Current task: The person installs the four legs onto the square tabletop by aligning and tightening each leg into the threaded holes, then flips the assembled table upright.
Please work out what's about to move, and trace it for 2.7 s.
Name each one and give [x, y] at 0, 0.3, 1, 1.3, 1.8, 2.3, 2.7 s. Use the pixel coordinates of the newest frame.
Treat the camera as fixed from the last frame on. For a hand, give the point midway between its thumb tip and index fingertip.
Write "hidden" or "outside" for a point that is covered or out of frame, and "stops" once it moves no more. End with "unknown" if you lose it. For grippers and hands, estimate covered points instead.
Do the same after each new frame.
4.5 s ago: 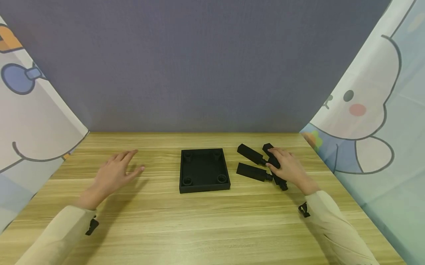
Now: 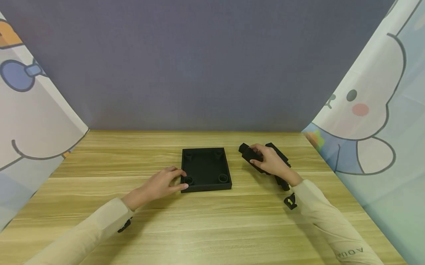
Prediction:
black square table leg: [256, 160] [255, 157] [251, 150] [247, 147] [235, 144] [223, 143] [217, 144]
right hand: [250, 156] [252, 151] [251, 144] [248, 140] [238, 136] [225, 135] [218, 136]

